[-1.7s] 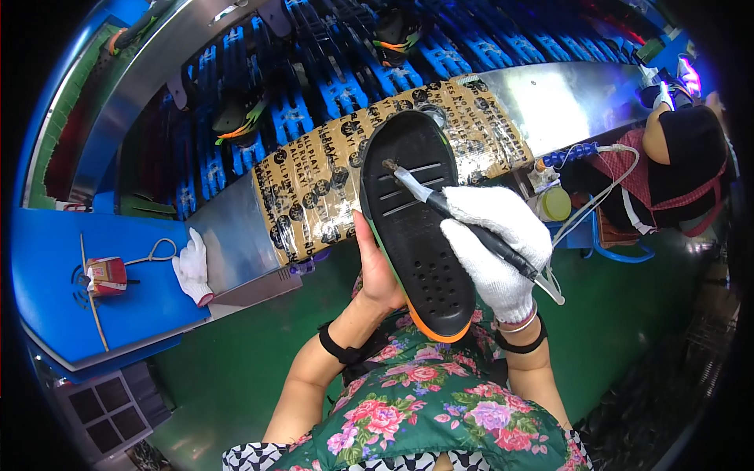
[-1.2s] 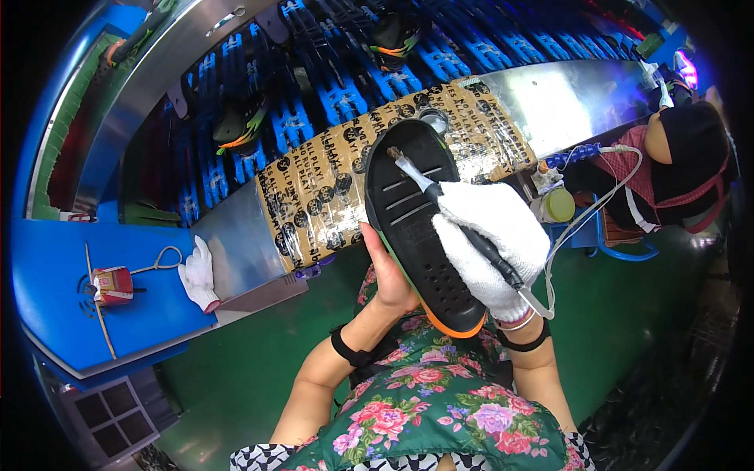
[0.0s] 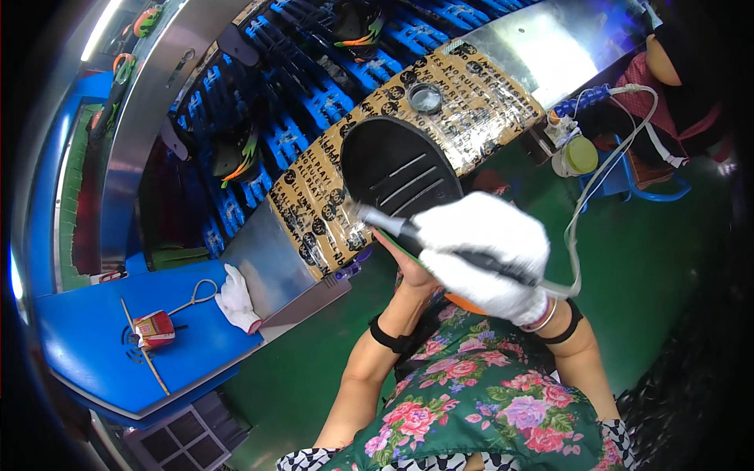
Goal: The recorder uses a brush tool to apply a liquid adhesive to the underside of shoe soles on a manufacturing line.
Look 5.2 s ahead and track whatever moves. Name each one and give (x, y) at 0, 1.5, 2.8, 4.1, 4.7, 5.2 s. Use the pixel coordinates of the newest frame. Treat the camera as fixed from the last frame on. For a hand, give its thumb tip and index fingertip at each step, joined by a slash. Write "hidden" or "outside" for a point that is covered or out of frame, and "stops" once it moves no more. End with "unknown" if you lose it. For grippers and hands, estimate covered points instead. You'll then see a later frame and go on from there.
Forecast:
black shoe sole with orange and green trim: (406, 198) (390, 186) (362, 177) (368, 166) (370, 160) (372, 156)
black glue brush with feed tube: (448, 247) (456, 278) (470, 272) (485, 270) (494, 271) (495, 269)
left hand: (375, 233)/(419, 195) (347, 225)/(440, 197) (311, 214)/(406, 172) (307, 201)/(416, 168) (304, 198)/(418, 160) (297, 205)/(419, 141)
right hand: (437, 263)/(427, 232) (447, 284)/(438, 267) (459, 278)/(456, 259) (477, 283)/(476, 266) (489, 280)/(490, 269) (488, 281)/(491, 268)

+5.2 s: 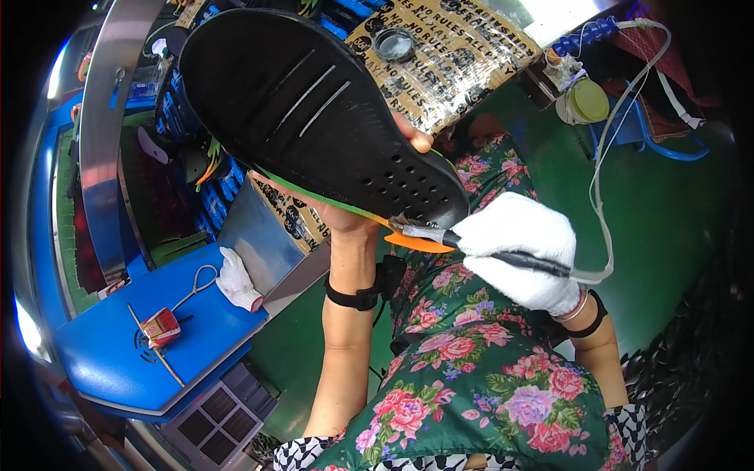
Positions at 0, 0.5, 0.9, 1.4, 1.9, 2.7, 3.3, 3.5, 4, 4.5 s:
black shoe sole with orange and green trim: (322, 126) (323, 124) (327, 118) (331, 114) (336, 114) (341, 107) (343, 106) (337, 110) stops
black glue brush with feed tube: (481, 247) (494, 240) (491, 261) (497, 255) (491, 270) (494, 271) (479, 282) (492, 266) (505, 254) (500, 256)
left hand: (252, 194)/(374, 100) (252, 195)/(383, 103) (253, 189)/(398, 119) (253, 186)/(398, 111) (257, 184)/(390, 100) (262, 178)/(377, 77) (263, 175)/(377, 75) (259, 182)/(372, 82) (255, 170)/(404, 108) (257, 169)/(405, 109)
right hand: (473, 261)/(474, 248) (487, 254)/(490, 236) (484, 271)/(485, 261) (490, 267)/(493, 256) (484, 279)/(482, 274) (484, 287)/(482, 282) (475, 295)/(469, 291) (487, 286)/(487, 280) (500, 270)/(504, 257) (497, 266)/(497, 258)

